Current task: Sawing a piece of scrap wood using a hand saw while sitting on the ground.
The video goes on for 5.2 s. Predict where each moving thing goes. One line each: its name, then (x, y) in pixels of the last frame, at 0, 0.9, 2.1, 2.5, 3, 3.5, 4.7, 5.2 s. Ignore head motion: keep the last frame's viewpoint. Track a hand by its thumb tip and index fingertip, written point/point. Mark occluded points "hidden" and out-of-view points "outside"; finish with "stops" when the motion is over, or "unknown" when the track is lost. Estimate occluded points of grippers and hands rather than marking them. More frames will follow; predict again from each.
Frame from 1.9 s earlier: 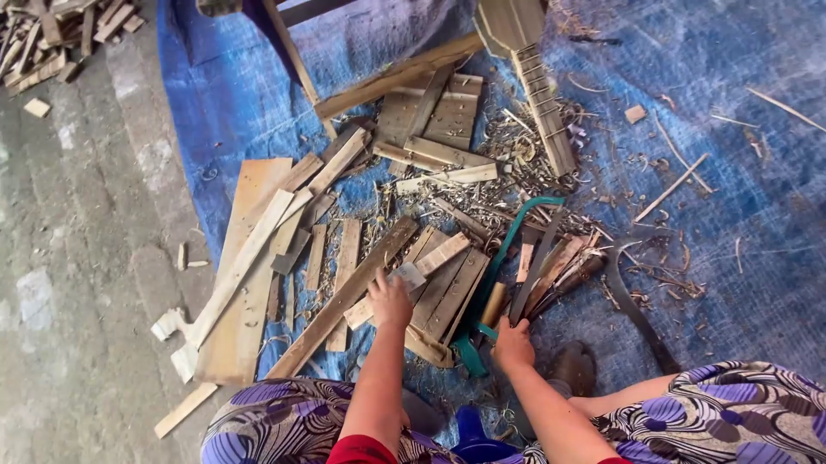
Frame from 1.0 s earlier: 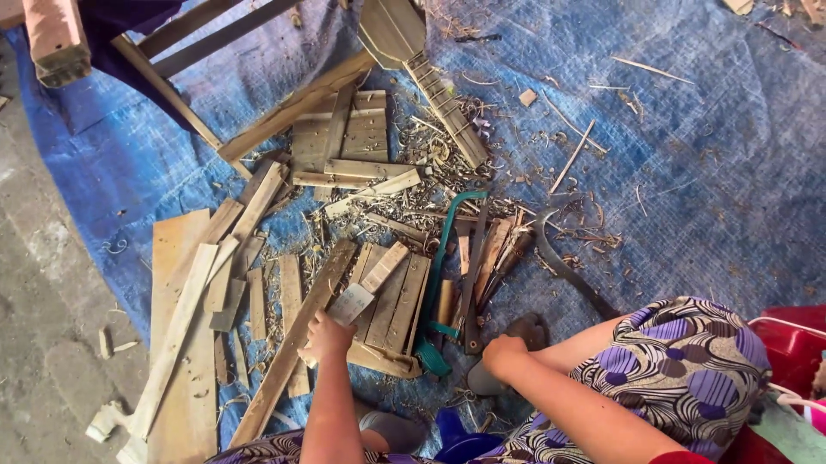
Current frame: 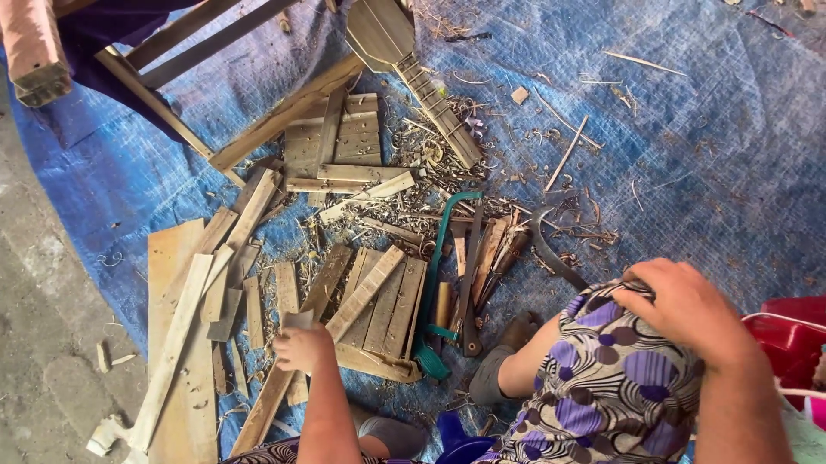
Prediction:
green-framed hacksaw: (434, 268) (434, 268) (412, 254) (417, 242) (352, 299) (350, 299) (372, 307) (328, 280)
pale wood strip with cross marks: (356, 302) (330, 293) (336, 287) (331, 282) (333, 278) (332, 275) stops
small grey metal plate: (298, 321) (278, 314) stops
left hand: (311, 324)/(286, 333) (338, 326)/(330, 313) (357, 312)/(349, 305) (356, 307)/(348, 299) (360, 302)/(349, 293) (358, 302)/(346, 294) (348, 302)/(343, 295) (345, 301)/(342, 295)
right hand: (619, 293)/(630, 279) (432, 334)/(436, 316) (479, 319)/(480, 263) (489, 295)/(496, 276) (446, 360)/(445, 342) (445, 361)/(444, 345) (458, 384)/(455, 366) (402, 349)/(401, 329)

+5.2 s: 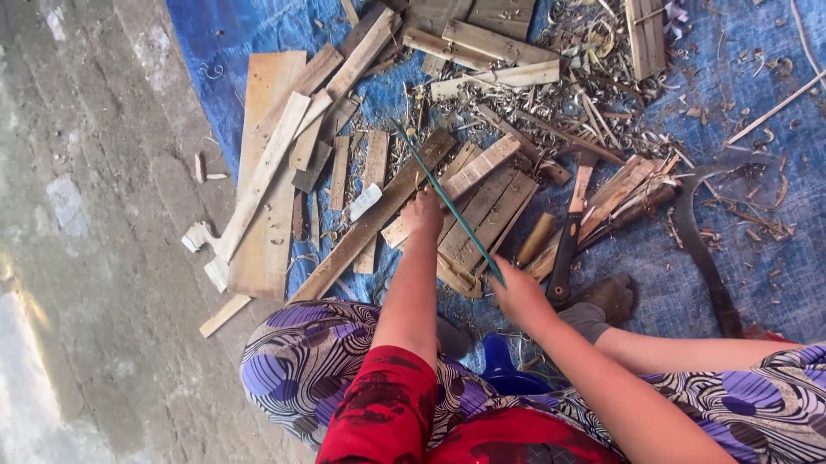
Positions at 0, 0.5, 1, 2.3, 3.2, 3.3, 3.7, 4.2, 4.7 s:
green-framed hacksaw: (448, 204) (433, 183) (497, 262) (457, 212) (497, 250) (496, 247) (440, 179) (460, 209) (489, 245)
right hand: (491, 283)/(493, 259) (478, 255)/(479, 236) (545, 347)/(545, 322) (501, 291)/(503, 269) (549, 343)/(545, 318) (548, 341)/(544, 316) (476, 250)/(478, 235) (500, 286)/(502, 267) (540, 341)/(539, 311)

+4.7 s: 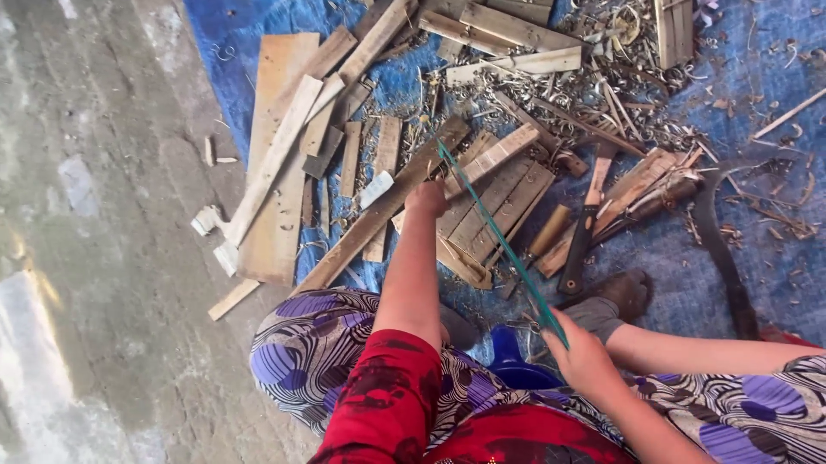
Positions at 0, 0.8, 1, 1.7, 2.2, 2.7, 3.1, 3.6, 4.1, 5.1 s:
green-framed hacksaw: (501, 240) (500, 237) (485, 220) (504, 243) (457, 154) (494, 206) (488, 216) stops
right hand: (548, 340)/(548, 309) (539, 329)/(539, 308) (525, 311)/(527, 292) (547, 342)/(548, 316) (487, 228)/(490, 211) (537, 288)/(540, 267) (535, 293)/(538, 274) (539, 296)/(540, 277) (528, 286)/(528, 267) (533, 289)/(536, 271)

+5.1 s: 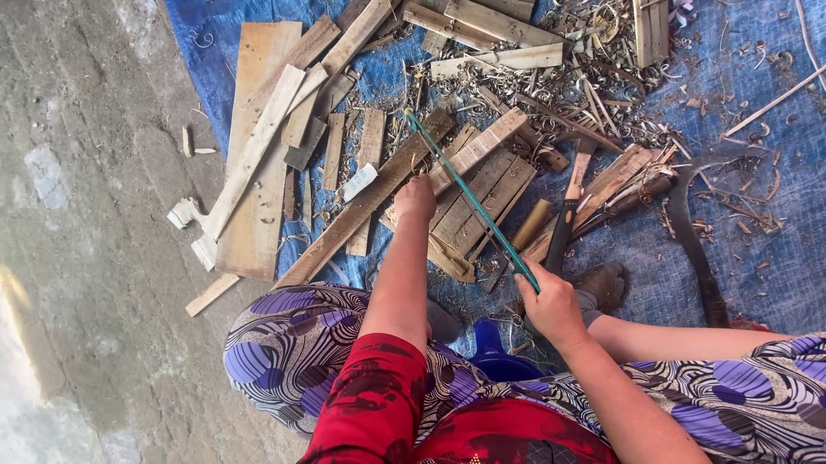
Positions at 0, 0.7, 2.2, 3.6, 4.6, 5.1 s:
green-framed hacksaw: (472, 201) (471, 212) (462, 196) (474, 205) (469, 207) (456, 163)
right hand: (517, 277)/(520, 259) (518, 288)/(521, 269) (504, 263)/(502, 245) (516, 281)/(520, 262) (509, 286)/(510, 267) (486, 241)/(487, 229)

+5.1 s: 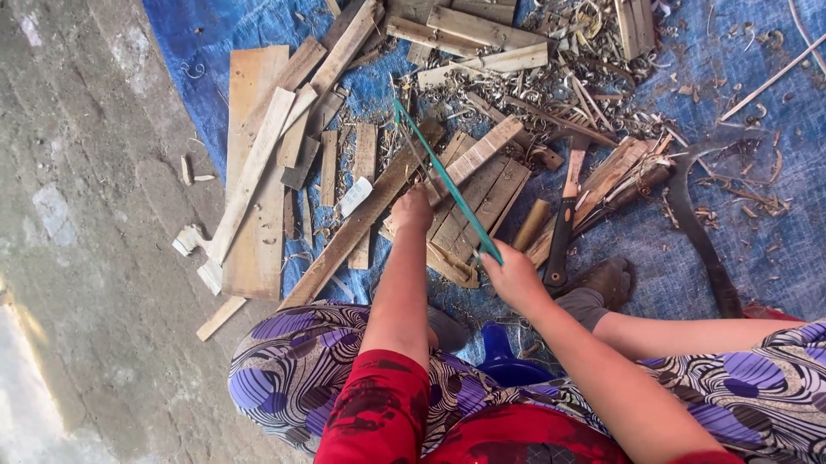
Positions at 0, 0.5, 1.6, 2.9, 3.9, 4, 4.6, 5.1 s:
green-framed hacksaw: (447, 180) (458, 203) (477, 219) (488, 207) (492, 205) (486, 207) (469, 225) (467, 230)
left hand: (430, 207)/(420, 196) (421, 200)/(417, 189) (432, 214)/(417, 196) (417, 186)/(415, 190) (437, 190)/(399, 174) (442, 199)/(404, 180) (421, 204)/(417, 201) (417, 202)/(419, 205)
right hand: (483, 258)/(484, 244) (500, 278)/(496, 264) (525, 298)/(526, 282) (531, 299)/(535, 281) (531, 295)/(535, 277) (528, 296)/(532, 278) (518, 301)/(520, 281) (518, 304)/(521, 283)

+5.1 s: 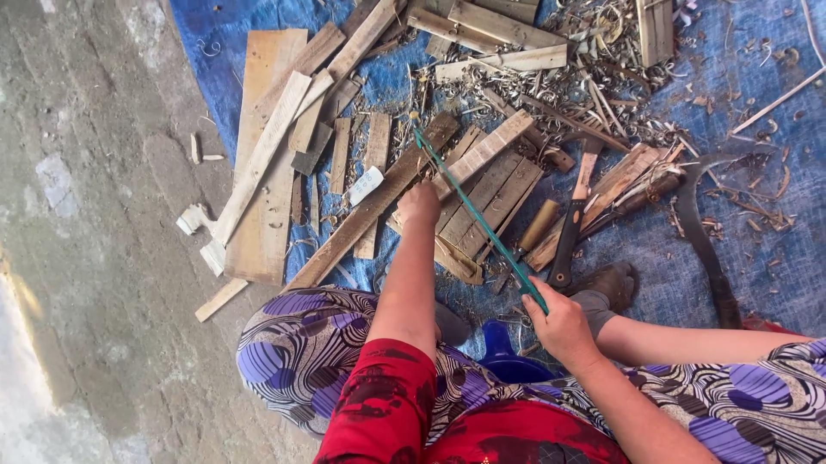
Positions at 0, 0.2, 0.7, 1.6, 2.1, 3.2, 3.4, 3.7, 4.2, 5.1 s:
green-framed hacksaw: (479, 220) (477, 220) (443, 162) (442, 160) (471, 207) (441, 168) (445, 158) (492, 230) (438, 153) (438, 139)
right hand: (526, 296)/(529, 277) (518, 296)/(521, 278) (474, 226)/(478, 213) (473, 224)/(477, 210) (516, 288)/(516, 265) (480, 243)/(484, 227) (477, 231)/(483, 219) (541, 319)/(541, 299) (473, 228)/(480, 212) (469, 217)/(479, 204)

